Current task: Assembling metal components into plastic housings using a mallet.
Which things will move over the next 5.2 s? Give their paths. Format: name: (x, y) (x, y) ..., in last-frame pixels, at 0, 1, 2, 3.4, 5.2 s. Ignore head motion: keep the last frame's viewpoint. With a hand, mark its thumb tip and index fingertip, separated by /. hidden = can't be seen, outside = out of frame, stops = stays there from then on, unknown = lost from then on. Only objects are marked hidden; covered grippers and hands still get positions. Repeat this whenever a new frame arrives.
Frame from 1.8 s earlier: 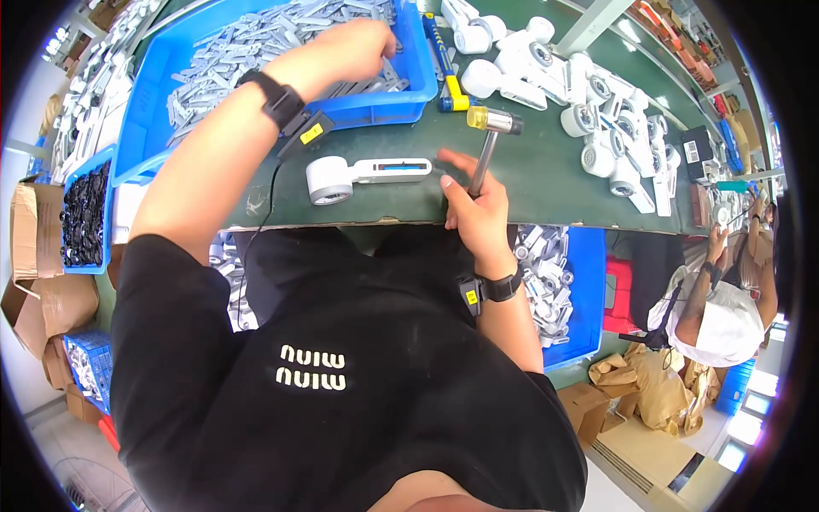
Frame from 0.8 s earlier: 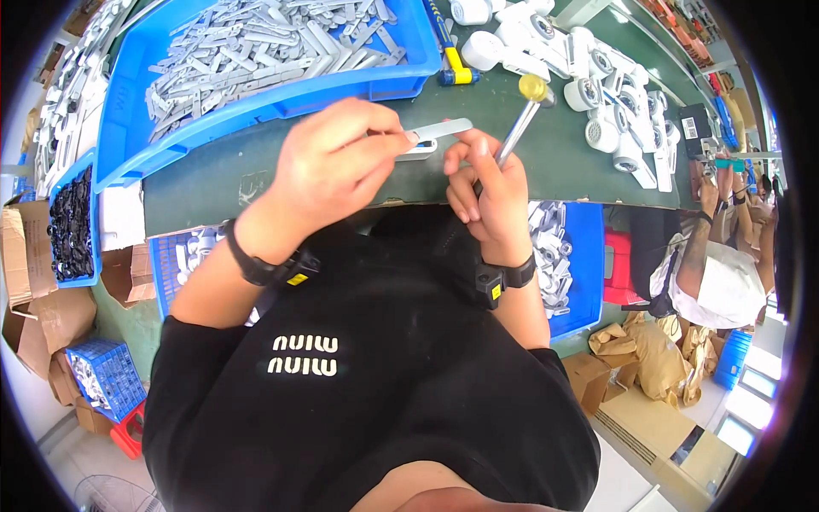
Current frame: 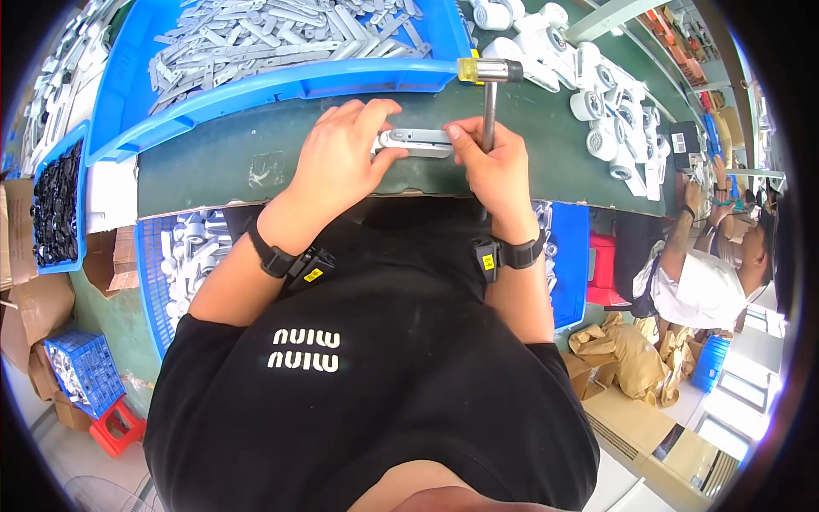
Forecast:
mallet with yellow and black head: (490, 105) (452, 123) (535, 169) (520, 138) (491, 129)
white plastic fan housing: (386, 141) (397, 147) (386, 145) (413, 122) (542, 115)
gray metal strip: (418, 136) (419, 145) (434, 149) (399, 132) hidden
left hand: (397, 150)/(394, 114) (404, 149)/(390, 148) (410, 154)/(413, 150) (382, 151)/(386, 134) (384, 138)/(401, 104)
right hand: (450, 128)/(447, 131) (437, 145)/(439, 142) (519, 203)/(527, 163) (497, 183)/(517, 139) (482, 154)/(489, 115)

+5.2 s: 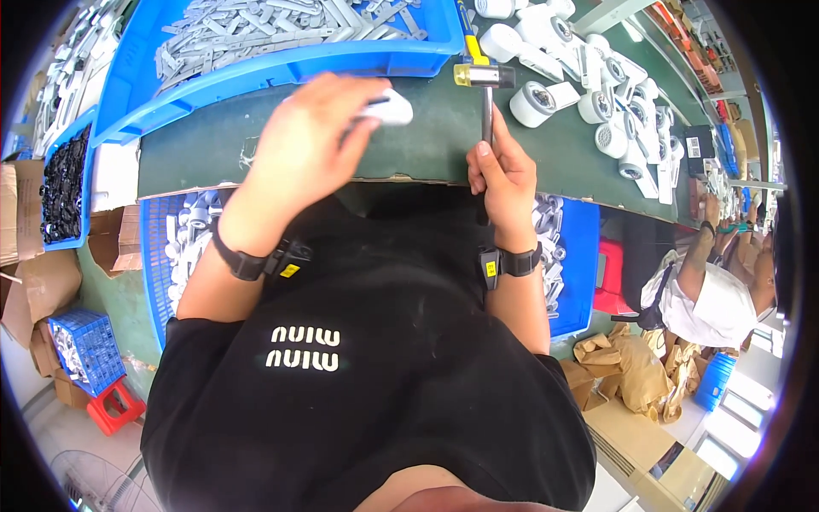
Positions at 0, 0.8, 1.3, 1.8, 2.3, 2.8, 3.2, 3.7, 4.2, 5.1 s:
mallet with yellow and black head: (488, 115) (499, 115) (503, 115) (504, 118) (499, 119) (504, 105) (493, 86) (517, 90) (521, 99) (464, 88)
white plastic fan housing: (381, 109) (391, 131) (391, 131) (391, 131) (391, 131) (391, 131) (367, 132) (369, 132) (383, 135) (374, 137)
gray metal strip: hidden hidden hidden hidden hidden (437, 122) (417, 119) (447, 114) (445, 121) (404, 127)
left hand: (369, 119)/(385, 84) (388, 15)/(401, 11) outside (401, 21)/(412, 4) (402, 17)/outside (421, 127)/(395, 118) (387, 139)/(380, 107) (383, 134)/(381, 125) (376, 99)/(380, 97) (368, 134)/(366, 126)
right hand: (477, 141)/(486, 101) (475, 145)/(475, 115) (476, 143)/(469, 123) (476, 143)/(470, 124) (472, 144)/(466, 126) (469, 129)/(456, 115) (458, 111)/(450, 113) (482, 109)/(476, 112) (482, 119)/(477, 119) (437, 121)/(437, 125)

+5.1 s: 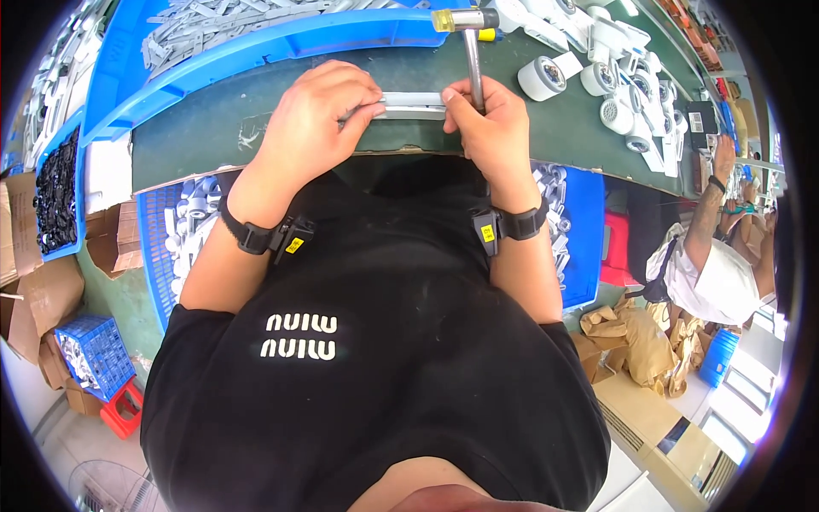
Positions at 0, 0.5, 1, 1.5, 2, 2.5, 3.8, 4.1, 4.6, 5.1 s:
mallet with yellow and black head: (472, 59) (454, 67) (455, 69) (535, 125) (497, 120) (500, 125) (418, 81) (389, 95) (359, 122) (366, 108)
white plastic fan housing: (384, 109) (391, 106) (395, 102) (383, 100) (386, 102) (375, 86) (352, 87) (349, 92) (362, 90) (362, 91)
gray metal strip: (412, 99) (412, 99) (428, 103) (431, 101) (429, 104) (361, 105) (347, 95) (330, 105) (320, 117) (326, 110)
left hand: (375, 107)/(373, 98) (389, 109)/(382, 96) (415, 114)/(413, 104) (414, 110)/(407, 105) (409, 111)/(411, 99) (336, 134)/(358, 122) (344, 112)/(336, 100) (346, 114)/(308, 69) (345, 116)/(283, 57) (344, 115)/(284, 63)
right hand: (446, 92)/(445, 97) (439, 97)/(440, 103) (438, 100)/(441, 102) (516, 166)/(519, 121) (503, 158)/(507, 115) (496, 160)/(504, 119) (439, 131)/(426, 76) (432, 140)/(401, 97) (396, 158)/(357, 113) (407, 142)/(383, 98)

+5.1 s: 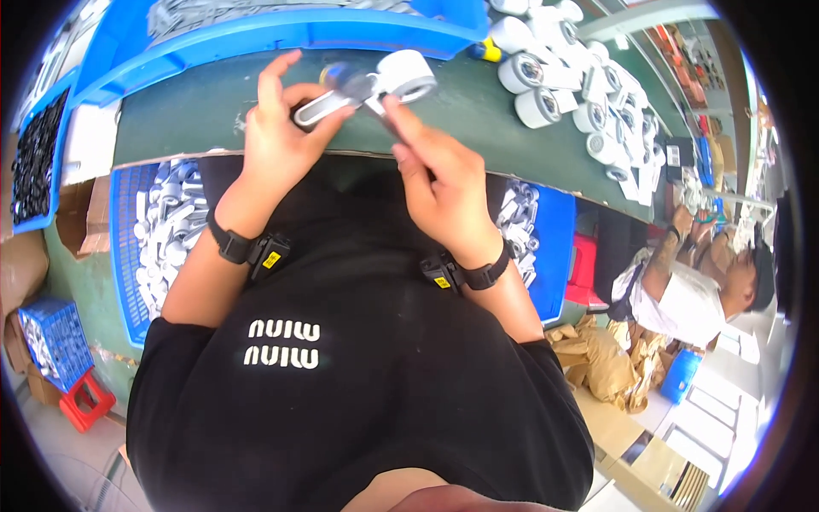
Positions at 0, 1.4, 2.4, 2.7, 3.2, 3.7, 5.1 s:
mallet with yellow and black head: (374, 108) (473, 112) (526, 106) (519, 109) (514, 113) (521, 104) (540, 106)
white plastic fan housing: (371, 91) (419, 112) (536, 78) stops
gray metal strip: hidden hidden hidden hidden outside outside (480, 99)
left hand: (344, 113)/(295, 50) (166, 224)/(169, 223) outside outside outside outside (449, 125)/(457, 106)
right hand: (407, 147)/(393, 100) (472, 146)/(482, 120) (493, 130)/(494, 113) (487, 136)/(491, 120) (486, 139)/(489, 124) (494, 121)/(485, 109) (507, 112)/(499, 109)

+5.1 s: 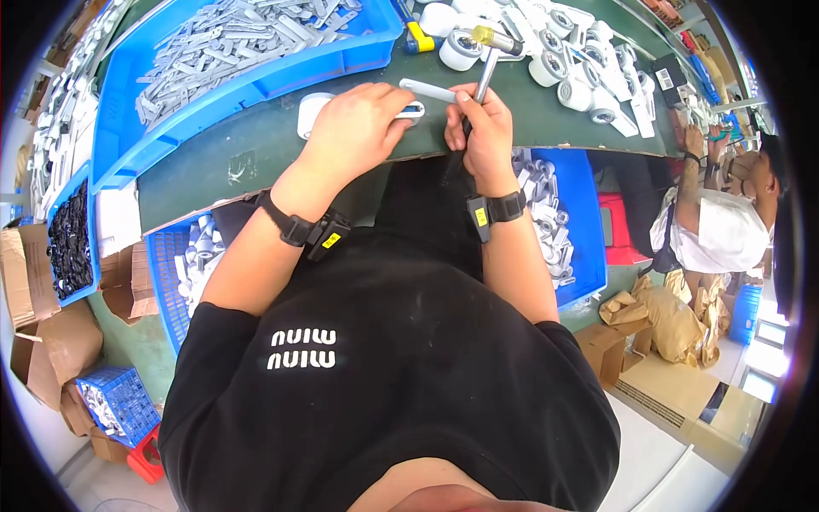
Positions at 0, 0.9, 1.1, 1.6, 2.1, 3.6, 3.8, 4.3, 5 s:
mallet with yellow and black head: (488, 74) (500, 74) (494, 74) (426, 69) (421, 77) (476, 119) (470, 115) (428, 78) (430, 83)
gray metal strip: (430, 90) (440, 86) (433, 91) (380, 113) (385, 114) (403, 112) (403, 113) (402, 111) (408, 115)
left hand: (408, 123)/(409, 103) (416, 128)/(407, 101) (386, 124)/(384, 78) (370, 125)/(364, 97) (373, 127)/(359, 117) (385, 121)/(385, 117) (384, 121)/(384, 117) (392, 119)/(383, 110) (393, 124)/(397, 92)
right hand: (459, 92)/(451, 92) (470, 91)/(461, 92) (463, 94)/(456, 94) (412, 101)/(408, 107) (409, 108)/(412, 107) (474, 158)/(475, 120) (468, 151)/(467, 114) (417, 119)/(423, 94) (416, 125)/(419, 110)

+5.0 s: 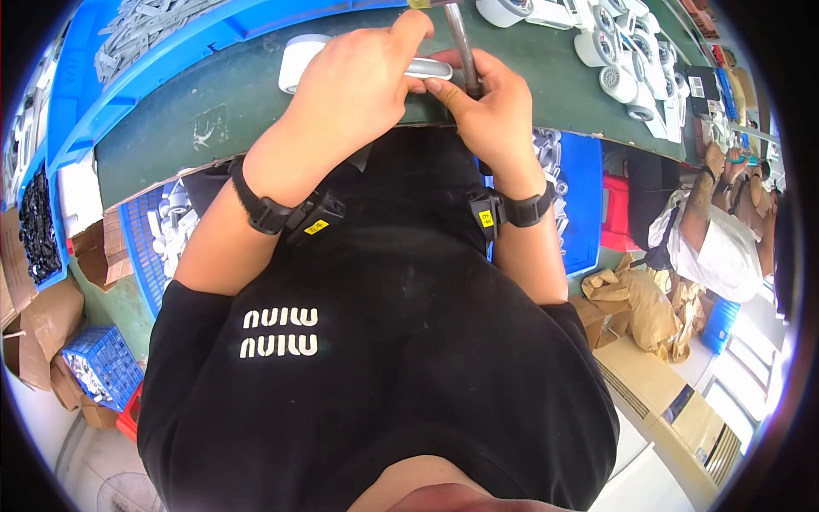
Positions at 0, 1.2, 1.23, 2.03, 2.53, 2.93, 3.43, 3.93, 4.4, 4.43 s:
mallet with yellow and black head: (458, 33) (496, 101) (492, 101) (483, 77) (402, 76) (459, 65) (413, 60) (503, 31) (485, 35) (487, 36)
white plastic fan housing: (365, 67) (389, 70) (387, 68) (387, 68) (379, 69) (387, 68) (386, 67) (317, 64) (368, 36) (371, 33)
gray metal strip: (425, 68) (395, 99) (386, 95) (351, 71) (339, 76) (360, 68) (350, 70) hidden hidden hidden
left hand: (404, 76)/(415, 39) (377, 122)/(411, 108) (371, 125)/(405, 107) (360, 85)/(336, 37) (362, 84)/(343, 46) (362, 84)/(354, 70) (366, 86)/(332, 28) (284, 72)/(250, 14) (372, 44)/outside (375, 46)/outside
right hand: (433, 81)/(439, 62) (492, 133)/(505, 84) (488, 134)/(499, 85) (460, 116)/(454, 51) (442, 114)/(422, 64) (474, 121)/(472, 65) (447, 109)/(442, 52) (490, 64)/(498, 19) (479, 68)/(479, 23) (480, 68)/(480, 23)

